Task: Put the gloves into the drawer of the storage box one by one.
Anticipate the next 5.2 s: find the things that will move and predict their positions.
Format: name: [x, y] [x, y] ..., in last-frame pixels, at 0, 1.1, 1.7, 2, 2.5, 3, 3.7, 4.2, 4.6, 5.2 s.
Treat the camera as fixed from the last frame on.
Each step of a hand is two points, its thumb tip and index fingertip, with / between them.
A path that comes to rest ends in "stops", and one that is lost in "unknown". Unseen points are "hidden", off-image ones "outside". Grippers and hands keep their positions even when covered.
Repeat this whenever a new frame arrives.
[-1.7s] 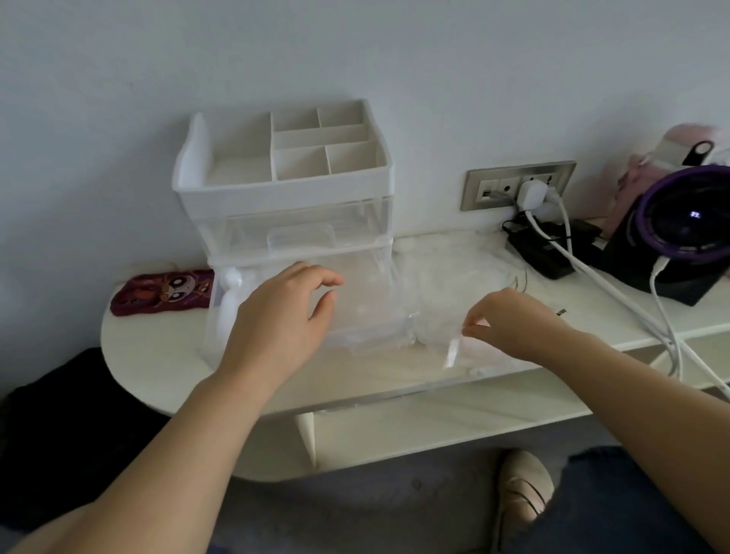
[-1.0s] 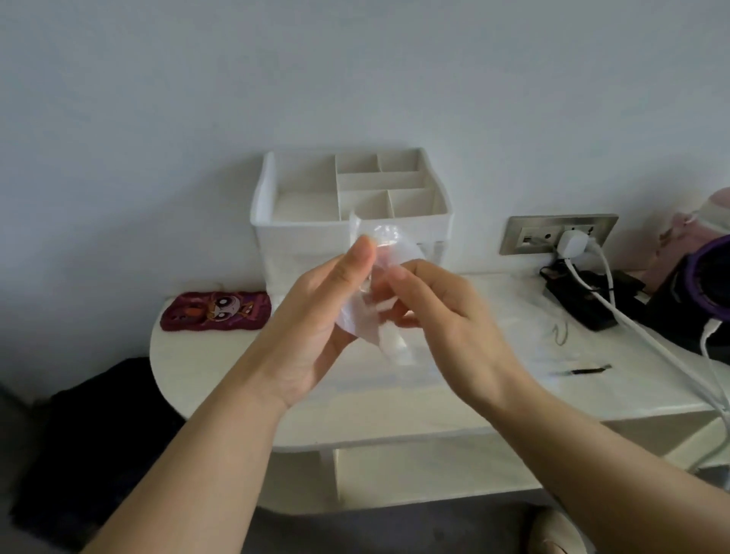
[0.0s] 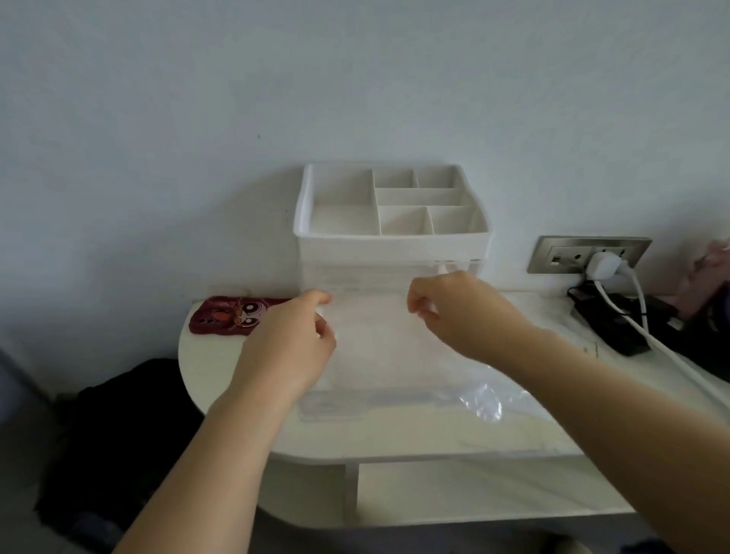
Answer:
clear plastic glove: [382, 326] [396, 356] [417, 352] [417, 352] [417, 352] [417, 352] hidden hidden hidden hidden
clear plastic glove: hidden hidden hidden [530, 372] [530, 372] [540, 390] [399, 316] [376, 340] [379, 349] [395, 357]
left hand: [327, 316]/[329, 283] [392, 382]/[386, 333] [398, 340]/[399, 318] [409, 342]/[419, 327] [407, 342]/[419, 330] [409, 342]/[421, 330] [381, 264]/[411, 291] [342, 323]/[362, 304] [346, 313]/[350, 284] [381, 386]/[370, 341]
right hand: [423, 299]/[409, 304] [412, 381]/[404, 343] [559, 382]/[566, 393] [564, 383]/[534, 372] [530, 381]/[519, 347] [544, 376]/[558, 384] [422, 269]/[384, 314] [387, 363]/[378, 335] [395, 351]/[383, 332] [417, 375]/[387, 329]

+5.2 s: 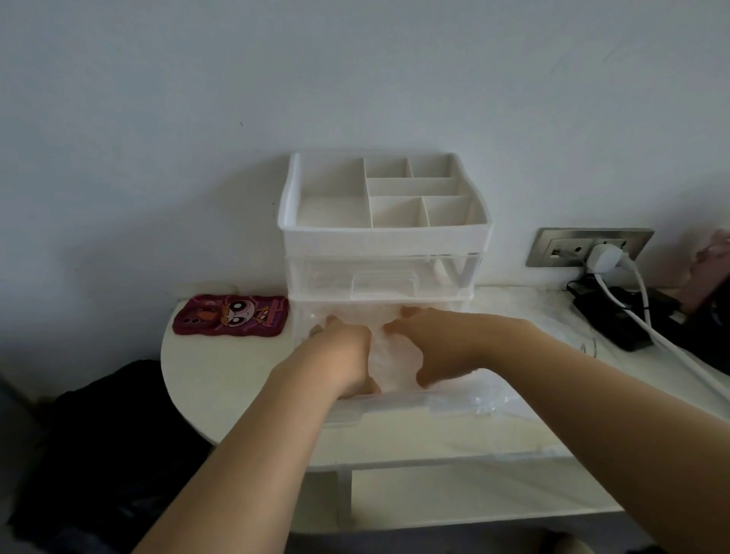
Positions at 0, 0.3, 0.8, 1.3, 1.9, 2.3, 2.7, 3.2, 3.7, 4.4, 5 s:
clear plastic glove: [390, 356] [413, 351] [413, 351] [413, 351] [413, 351] hidden hidden hidden hidden hidden hidden
clear plastic glove: hidden hidden [525, 377] [526, 384] [582, 352] [389, 322] [356, 322] [372, 358] [386, 358] [414, 354] [414, 354]
left hand: [375, 389]/[364, 341] [376, 349]/[378, 319] [408, 342]/[423, 329] [408, 344]/[422, 334] [437, 330]/[447, 330] [374, 253]/[424, 282] [337, 305]/[355, 300] [359, 332]/[376, 309] [384, 368]/[386, 336] [388, 352]/[399, 319] [400, 341]/[418, 328]
right hand: [413, 377]/[381, 328] [472, 320]/[473, 326] [541, 388]/[527, 369] [537, 370]/[532, 380] [568, 293]/[576, 313] [385, 326]/[382, 328] [378, 344]/[361, 334] [373, 350]/[358, 333] [369, 385]/[374, 339] [529, 371]/[542, 388] [522, 380]/[514, 357]

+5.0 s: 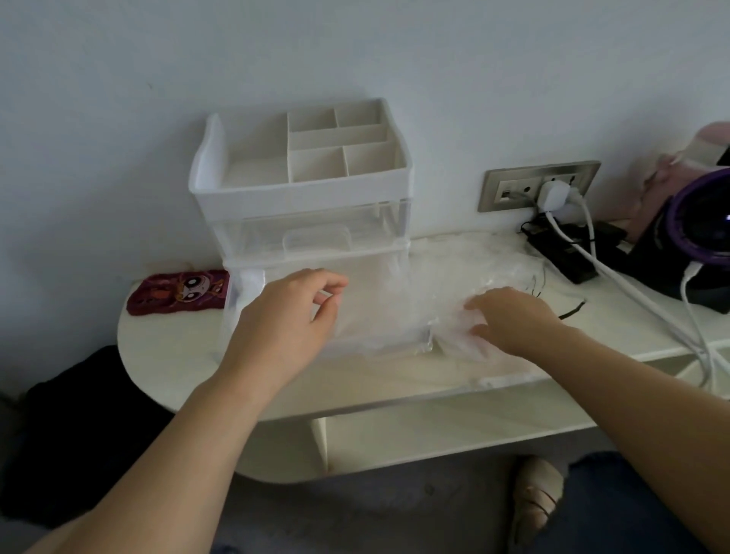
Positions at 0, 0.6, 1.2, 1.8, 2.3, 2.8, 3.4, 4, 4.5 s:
clear plastic glove: [468, 322] [474, 339] [401, 297] [289, 292] [289, 302] [325, 285] [317, 306] [351, 311] [366, 306]
left hand: [331, 294]/[350, 280] [330, 292]/[347, 280] [330, 206]/[374, 237] [256, 219]/[316, 254] [234, 293]/[281, 301] [263, 276]/[250, 242] [256, 273]/[246, 242] [329, 334]/[334, 296] [327, 306]/[327, 285]
right hand: [470, 321]/[463, 301] [490, 309]/[486, 318] [423, 261]/[431, 275] [311, 278]/[322, 288] [318, 327]/[307, 313] [348, 276]/[354, 252] [326, 334]/[311, 294] [348, 330]/[359, 322] [449, 285]/[457, 297]

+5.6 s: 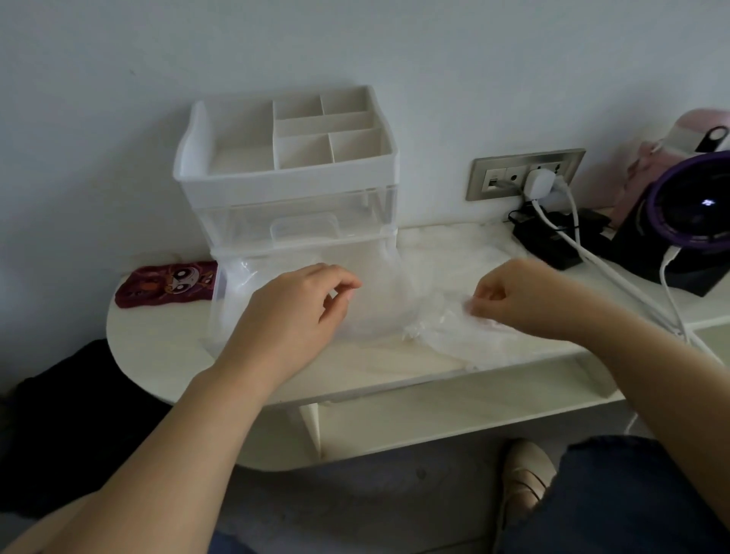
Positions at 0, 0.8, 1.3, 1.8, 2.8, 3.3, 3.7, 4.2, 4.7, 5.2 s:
clear plastic glove: [462, 322] [284, 261] [296, 295] [323, 299] [353, 293] [353, 293] hidden hidden hidden hidden
clear plastic glove: hidden hidden hidden hidden [457, 325] [471, 302] [323, 243] [291, 283] [315, 291] [325, 300]
left hand: [348, 288]/[361, 281] [261, 257]/[285, 259] [270, 258]/[280, 238] [311, 324]/[296, 299] [328, 289]/[341, 276] [330, 272]/[343, 264] [292, 209]/[333, 230] [248, 280]/[244, 216] [282, 289]/[302, 266] [291, 321]/[314, 284]
right hand: [460, 300]/[475, 320] [301, 289]/[293, 285] [306, 318]/[293, 308] [341, 318]/[328, 281] [461, 328]/[451, 306] [471, 273]/[475, 286] [298, 243]/[312, 257] [314, 291]/[306, 268] [330, 256]/[318, 251] [341, 327]/[336, 288]

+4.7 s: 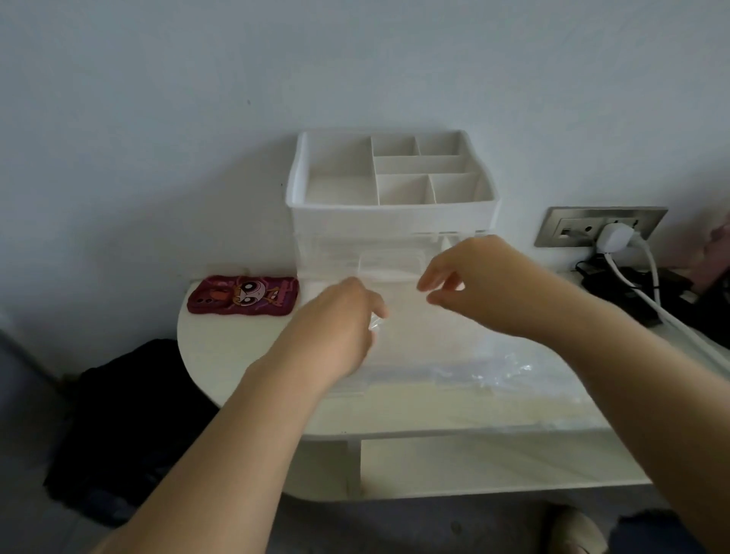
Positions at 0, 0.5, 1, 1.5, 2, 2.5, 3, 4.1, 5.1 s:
clear plastic drawer: [390, 340] [390, 340] [390, 340] [390, 340] [398, 317] [397, 308] [396, 331] stops
clear plastic drawer: [390, 255] [390, 255] [390, 255] [390, 255] [390, 255] [390, 255] [390, 255] [403, 272] [410, 298]
left hand: [365, 319]/[385, 297] [365, 350]/[387, 315] [363, 352]/[380, 319] [397, 369]/[395, 341] [368, 318]/[372, 315] [355, 292]/[354, 280] [354, 287]/[348, 283] [327, 232]/[336, 210] [378, 315]/[361, 318]
right hand: [421, 293]/[408, 286] [415, 363]/[408, 322] [413, 339]/[405, 308] [444, 331]/[430, 312] [446, 334]/[437, 313] [425, 303]/[418, 290] [411, 290]/[411, 285] [391, 279]/[389, 281] [547, 342]/[547, 353]

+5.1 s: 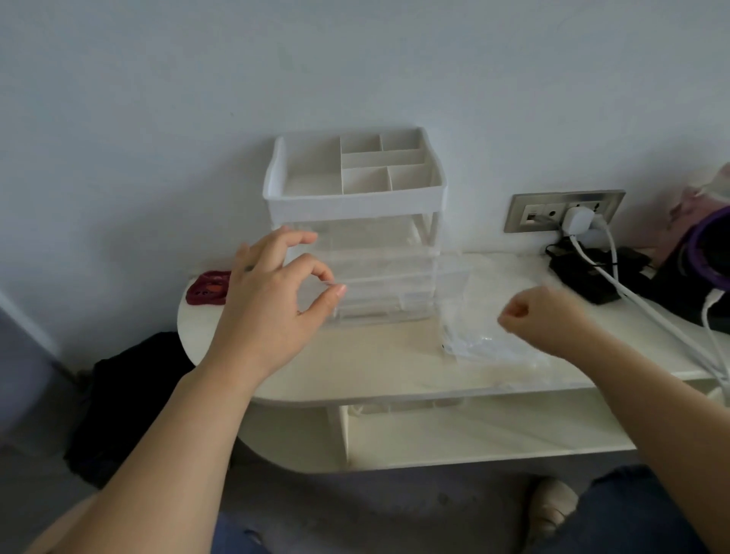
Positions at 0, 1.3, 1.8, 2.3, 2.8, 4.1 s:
clear plastic glove: [485, 337] [494, 346] [483, 244] [355, 232] [358, 221] [352, 259]
left hand: [337, 287]/[324, 291] [354, 298]/[333, 297] [384, 251]/[388, 276] [332, 194]/[375, 196] [310, 191]/[342, 205] [309, 233]/[336, 222]
right hand: [503, 314]/[504, 324] [493, 325]/[494, 333] [509, 179]/[507, 201] [402, 172]/[421, 156] [383, 165]/[385, 182] [360, 247]/[348, 237]

